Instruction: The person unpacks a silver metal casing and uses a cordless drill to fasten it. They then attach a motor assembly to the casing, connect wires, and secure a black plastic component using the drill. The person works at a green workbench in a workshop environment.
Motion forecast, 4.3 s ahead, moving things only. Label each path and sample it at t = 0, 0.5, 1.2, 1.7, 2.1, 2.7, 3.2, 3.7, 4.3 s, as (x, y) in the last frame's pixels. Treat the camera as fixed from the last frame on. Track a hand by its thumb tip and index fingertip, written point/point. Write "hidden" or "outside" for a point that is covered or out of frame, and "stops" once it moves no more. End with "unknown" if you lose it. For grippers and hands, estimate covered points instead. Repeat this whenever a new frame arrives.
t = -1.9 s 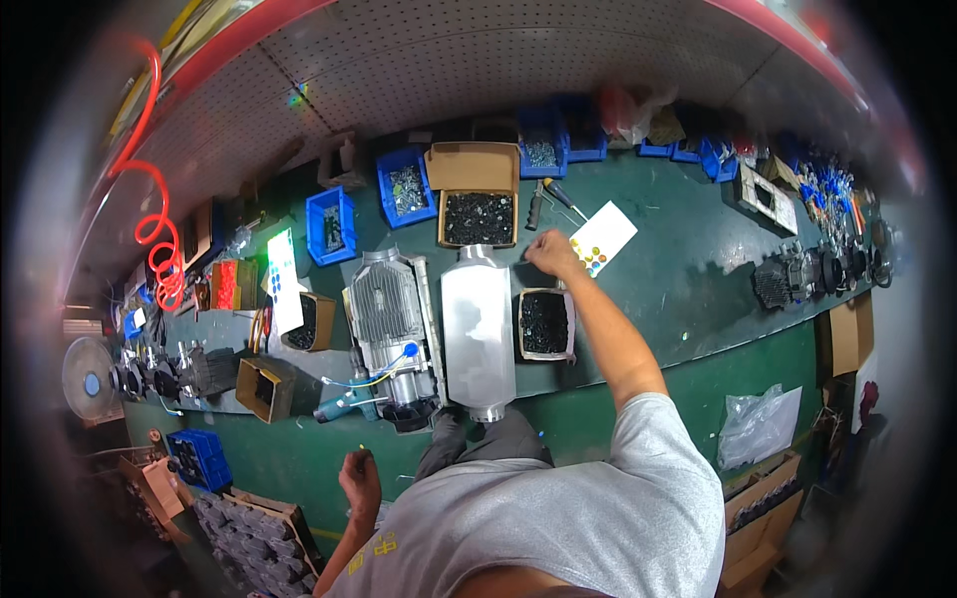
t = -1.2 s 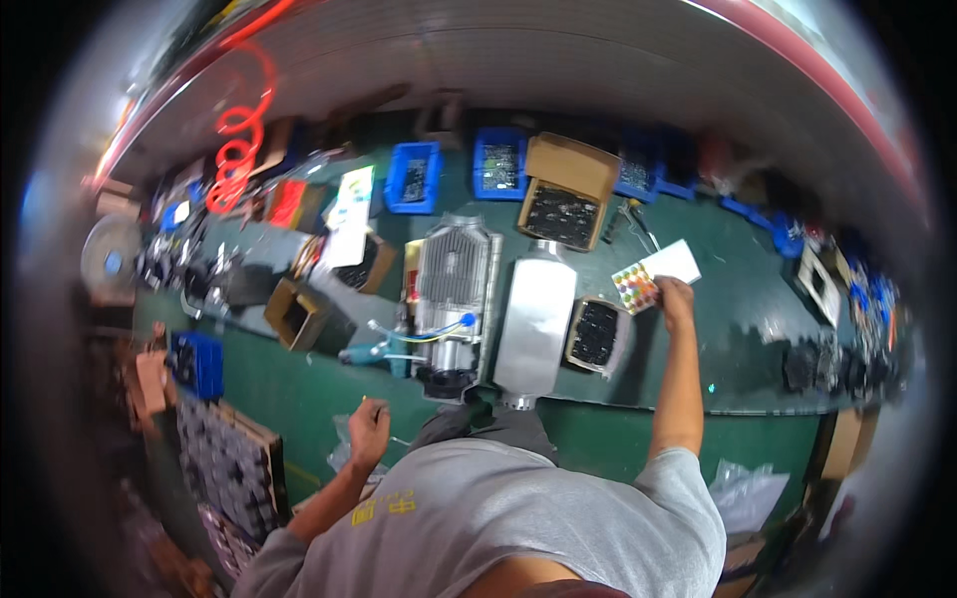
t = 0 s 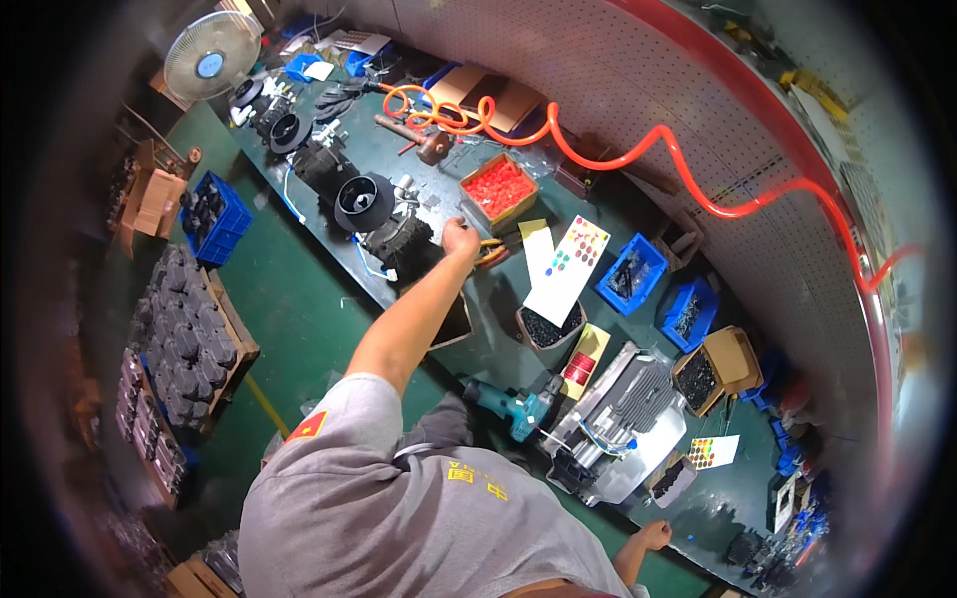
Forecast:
small wired sensor with white connector: hidden hidden hidden hidden hidden (558, 153) (603, 348) (613, 454) (608, 455)
left hand: (468, 228)/(461, 219) (464, 210)/(458, 219) (519, 261)/(519, 270) (530, 161)/(518, 147) (522, 167)/(515, 163) (543, 132)/(539, 127) (599, 314)/(599, 303) (609, 461)/(610, 451) (590, 462)/(584, 457)
right hand: (666, 522)/(665, 522) (664, 548)/(668, 546) (574, 319)/(588, 307) (631, 387)/(613, 384) (617, 428)/(603, 426) (614, 403)/(600, 402) (616, 376)/(614, 366) (619, 461)/(611, 458) (618, 462)/(616, 456)

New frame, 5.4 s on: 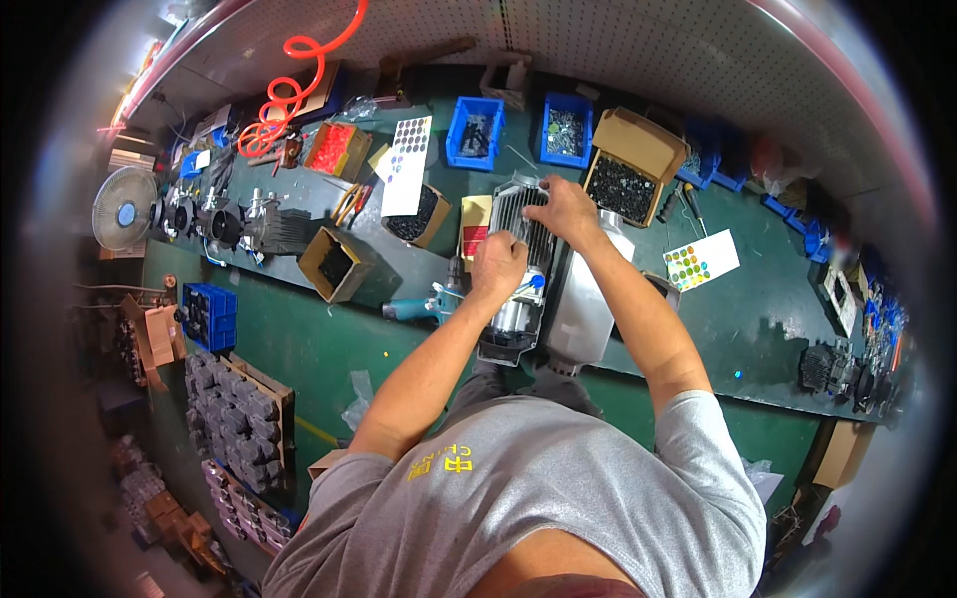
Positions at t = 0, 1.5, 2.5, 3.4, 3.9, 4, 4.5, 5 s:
right hand: (528, 214)/(548, 187) (585, 189)/(579, 160) (566, 166)/(560, 167) (535, 165)/(530, 164) (532, 213)/(525, 207) stops

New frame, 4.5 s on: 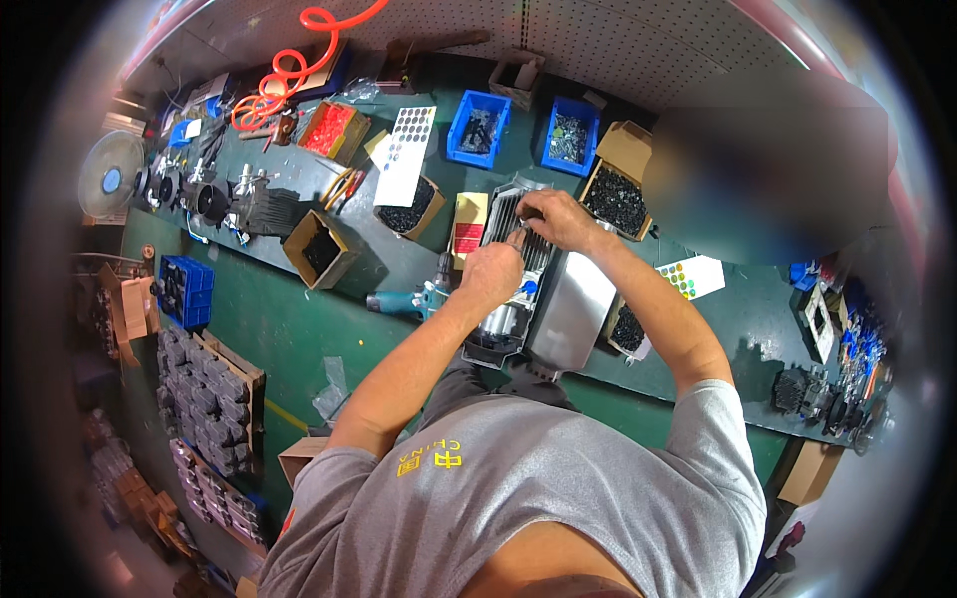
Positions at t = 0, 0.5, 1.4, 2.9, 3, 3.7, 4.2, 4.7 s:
small wired sensor with white connector: (522, 227) (518, 235) (517, 241) (510, 254) (510, 256) (515, 253) (518, 242) (514, 256)
left hand: (514, 256)/(515, 236) (511, 255)/(503, 247) (520, 264)/(513, 254) (495, 286)/(487, 271) (495, 290)/(486, 278) (500, 279)/(507, 261) (505, 262)/(517, 244) (503, 285)/(505, 279)
right hand: (531, 221)/(525, 211) (533, 224)/(524, 212) (532, 225)/(523, 210) (534, 261)/(520, 244) (533, 264)/(520, 244) (519, 273)/(523, 246) stops

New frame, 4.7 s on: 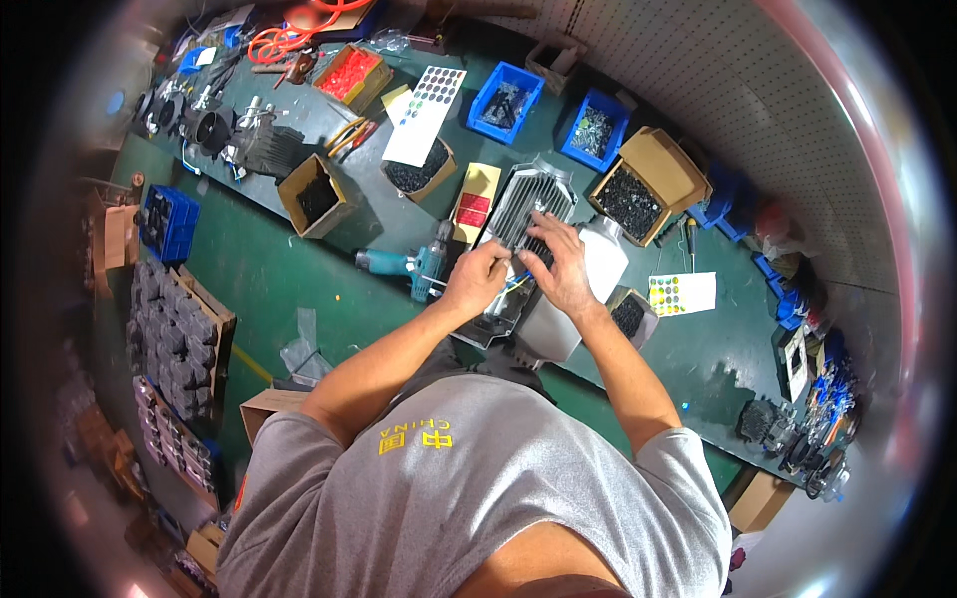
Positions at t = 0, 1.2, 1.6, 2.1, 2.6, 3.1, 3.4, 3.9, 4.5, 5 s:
small wired sensor with white connector: (522, 238) (520, 256) (522, 258) (522, 257) (519, 247) (519, 247) (519, 247) hidden hidden hidden
left hand: (504, 264)/(507, 258) (508, 287)/(509, 282) (510, 288)/(511, 283) (511, 287)/(508, 285) (513, 285)/(514, 279) (466, 294)/(477, 280) (436, 291)/(447, 280) (437, 360)/(448, 339) (419, 357)/(426, 349) (451, 366)/(456, 363)
right hand: (525, 257)/(533, 233) (526, 255)/(559, 239) (530, 257)/(550, 234) (533, 254)/(561, 234) (542, 253)/(559, 239) (568, 339)/(564, 334) (534, 398)/(532, 396) (535, 441)/(531, 441) (490, 470)/(490, 466) (435, 461)/(434, 458)

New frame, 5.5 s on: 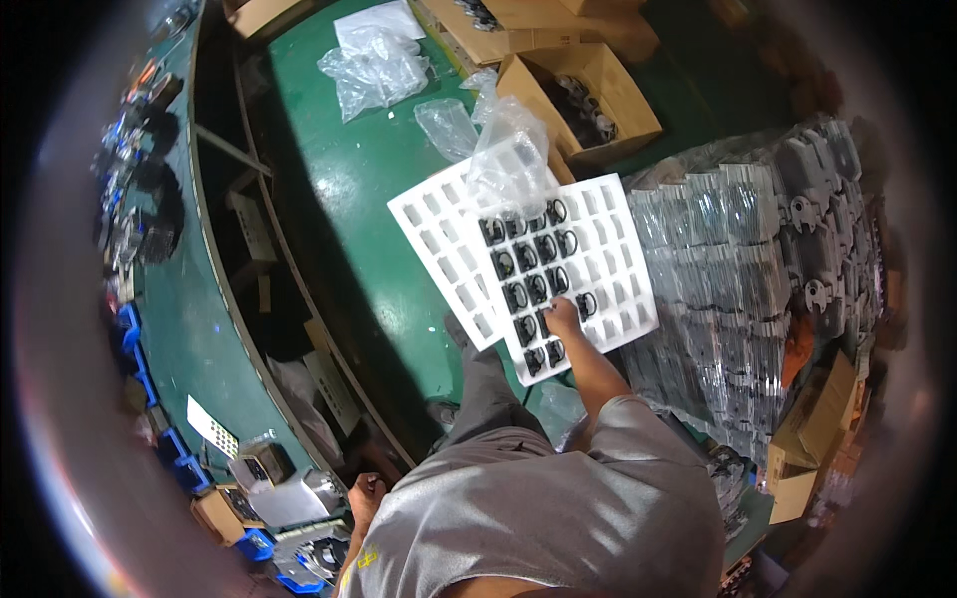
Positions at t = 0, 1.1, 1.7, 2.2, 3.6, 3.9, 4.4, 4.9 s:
clear bubble wrap bag: (508, 157) (336, 210) (366, 170) stops
black controller module with wire harness: (525, 152) (525, 152) (531, 154) (428, 195) outside (291, 562) (272, 560) (295, 560)
left hand: (378, 482)/(375, 477) (369, 162)/(361, 161) (409, 326)/(402, 317) (393, 245)/(379, 231) outside (276, 583)/(258, 575) (293, 550)/(241, 558) (298, 562)/(277, 547)
right hand: (547, 309)/(549, 303) (491, 199)/(497, 190) (519, 162)/(530, 166) (442, 188)/(430, 195) (285, 590)/(304, 579) (252, 551)/(270, 548) (247, 520)/(261, 526) (280, 531)/(288, 535)

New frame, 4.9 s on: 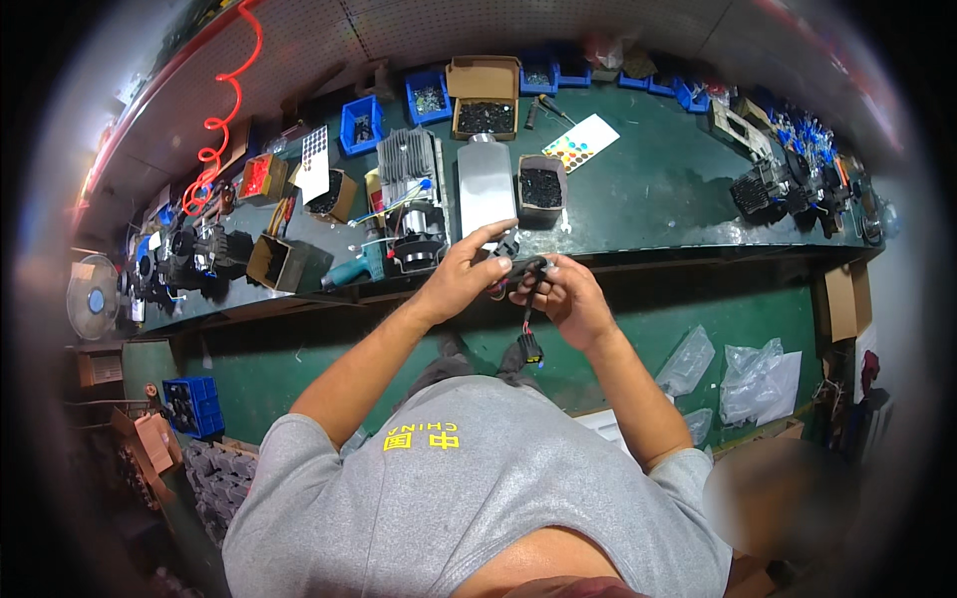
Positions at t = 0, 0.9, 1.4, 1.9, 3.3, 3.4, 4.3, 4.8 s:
black controller module with wire harness: (516, 272) (377, 255) (365, 266) (343, 253) (360, 232) (361, 230) (370, 225) (400, 246)
left hand: (503, 265)/(514, 227) (405, 251)/(403, 215) (362, 273)/(393, 249) (371, 265)/(352, 239) (387, 251)/(365, 213) (389, 251)/(367, 211) (397, 247)/(380, 202) (430, 271)/(405, 228)
right hand: (550, 268)/(531, 262) (417, 259)/(423, 251) (423, 229)/(424, 233) (394, 256)/(407, 246) (393, 212)/(406, 221) (394, 210)/(406, 219) (394, 212)/(406, 221) (415, 252)/(420, 239)

